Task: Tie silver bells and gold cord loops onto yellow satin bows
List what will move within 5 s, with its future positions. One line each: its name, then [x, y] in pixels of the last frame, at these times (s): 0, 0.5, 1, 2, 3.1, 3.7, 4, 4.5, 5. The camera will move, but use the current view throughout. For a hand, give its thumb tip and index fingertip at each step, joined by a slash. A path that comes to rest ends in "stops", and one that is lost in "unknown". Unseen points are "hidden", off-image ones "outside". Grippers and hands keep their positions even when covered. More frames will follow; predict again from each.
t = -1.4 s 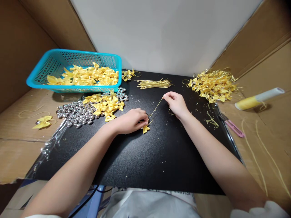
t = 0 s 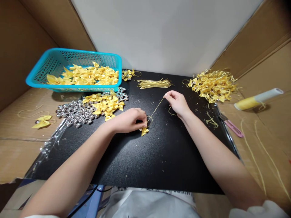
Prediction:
yellow satin bow with bell and loop: [144, 131] [144, 128] [145, 130] [143, 126] stops
long gold thread: [164, 97] [160, 98] [159, 96] [168, 114] [153, 112] stops
pink thread snips: [232, 127] [232, 127] [232, 127] [232, 123] [153, 123] stops
left hand: [148, 126]/[144, 129] [148, 117]/[146, 119] [147, 122]/[145, 123] [152, 107]/[150, 113] [148, 104]/[147, 108] stops
right hand: [164, 94]/[165, 98] [160, 96]/[161, 100] [160, 92]/[161, 97] [224, 121]/[233, 126] [152, 123]/[158, 125] [151, 122]/[157, 125] stops

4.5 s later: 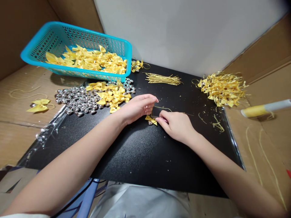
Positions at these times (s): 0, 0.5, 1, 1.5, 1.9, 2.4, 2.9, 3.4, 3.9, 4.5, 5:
yellow satin bow with bell and loop: [151, 120] [151, 120] [151, 120] [151, 120] [151, 120] [151, 123] [167, 120] [160, 131] [160, 128] [158, 131] [158, 134]
long gold thread: [164, 108] [163, 108] [171, 110] [185, 124] [201, 125] stops
pink thread snips: [162, 119] [162, 119] [191, 121] [217, 126] [232, 123] [239, 132] stops
left hand: [159, 99]/[157, 103] [159, 99]/[157, 103] [160, 95]/[158, 99] [204, 142]/[201, 137] [141, 112]/[135, 108] [152, 112]/[147, 115] [164, 111]/[165, 112] [162, 120]/[163, 121] [161, 116]/[162, 117] [160, 124]/[157, 125] [161, 134]/[153, 138]
right hand: [157, 118]/[162, 122] [157, 118]/[162, 122] [185, 120]/[186, 121] [213, 124]/[210, 124] [230, 123]/[230, 125] [197, 124]/[196, 120] [162, 124]/[163, 126] [162, 133]/[165, 135] [158, 133]/[162, 133] [159, 130]/[163, 136] [160, 134]/[163, 138]

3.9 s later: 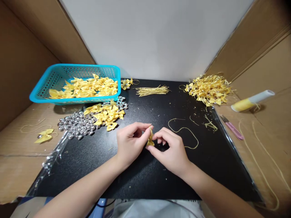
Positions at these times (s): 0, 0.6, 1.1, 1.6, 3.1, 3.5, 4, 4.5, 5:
yellow satin bow with bell and loop: [150, 139] [150, 141] [150, 145] [149, 138] [154, 138] [154, 137] [154, 139] [155, 134] [159, 137]
left hand: [150, 128]/[152, 128] [152, 134]/[150, 136] [154, 143]/[147, 149] [151, 138]/[147, 144] [155, 133]/[148, 142] [154, 135]/[150, 141] [156, 132]/[149, 143] [154, 129]/[152, 139] [154, 141]/[160, 141]
right hand: [151, 143]/[153, 143] [151, 141]/[155, 146] [152, 145]/[156, 148] [154, 140]/[158, 142] [160, 136]/[160, 141] [161, 137]/[159, 141] [161, 142]/[158, 146] [159, 140]/[166, 137] [164, 136]/[162, 143]

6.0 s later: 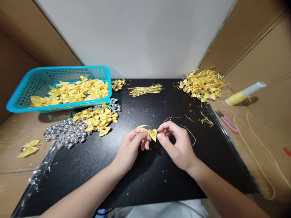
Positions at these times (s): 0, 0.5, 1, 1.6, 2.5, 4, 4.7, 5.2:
yellow satin bow with bell and loop: [151, 133] [150, 137] [151, 136] [150, 136] [152, 140] [151, 135] [154, 132] [155, 134]
left hand: [147, 130]/[149, 143] [148, 133]/[146, 147] [148, 132]/[149, 146] [147, 134]/[148, 147] [147, 143]/[152, 141] [155, 135]/[157, 133] [154, 136]/[153, 133] [153, 136]/[153, 135]
right hand: [157, 135]/[159, 138] [152, 138]/[160, 146] [158, 135]/[161, 138] [157, 137]/[156, 142] [162, 139]/[156, 142] [158, 130]/[155, 132] [159, 127]/[159, 129] [166, 128]/[168, 137]

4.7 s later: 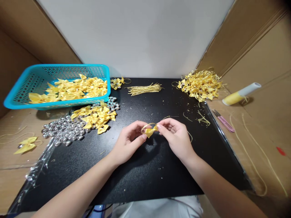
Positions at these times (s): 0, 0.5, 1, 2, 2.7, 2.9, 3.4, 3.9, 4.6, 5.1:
yellow satin bow with bell and loop: [151, 130] [152, 132] [152, 134] [153, 135] [222, 78] hidden hidden hidden hidden hidden
long gold thread: [190, 134] [190, 134] [190, 134] [190, 134] [190, 134] [190, 134] [190, 134] [190, 134] [168, 128] [163, 144]
left hand: [151, 134]/[151, 131] [151, 134]/[150, 133] [150, 134]/[150, 132] [151, 131]/[150, 128] [147, 127]/[144, 125] [147, 127]/[145, 125] [149, 132]/[148, 133] [151, 137]/[152, 138] [170, 150]/[173, 136] [159, 124]/[151, 134]
right hand: [156, 125]/[156, 127] [163, 126]/[165, 135] [165, 122]/[163, 126] [164, 122]/[163, 130] [224, 68]/[221, 70] unknown

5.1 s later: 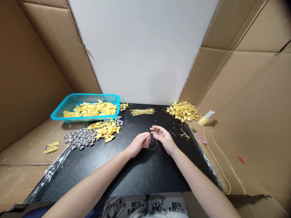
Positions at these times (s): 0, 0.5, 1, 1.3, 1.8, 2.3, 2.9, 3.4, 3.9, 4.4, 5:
long gold thread: [153, 147] [153, 146] [154, 145] [153, 139] [152, 140] [153, 138] [152, 140] [151, 140] [153, 137] stops
left hand: [151, 133]/[146, 141] [150, 132]/[149, 139] [152, 134]/[154, 138] [154, 138]/[154, 145] [152, 134]/[155, 137] [154, 139]/[153, 146] [150, 139]/[150, 146] [148, 138]/[147, 144] [151, 135]/[149, 143] [151, 136]/[150, 145] [152, 137]/[150, 145]
right hand: [154, 133]/[153, 127] [153, 136]/[151, 139] [158, 134]/[155, 132] [153, 137]/[151, 139] [155, 137]/[155, 141] [155, 136]/[154, 138] [152, 140]/[153, 141] [152, 139]/[156, 141] [153, 136]/[156, 138] [152, 138]/[152, 139] [154, 137]/[153, 138]

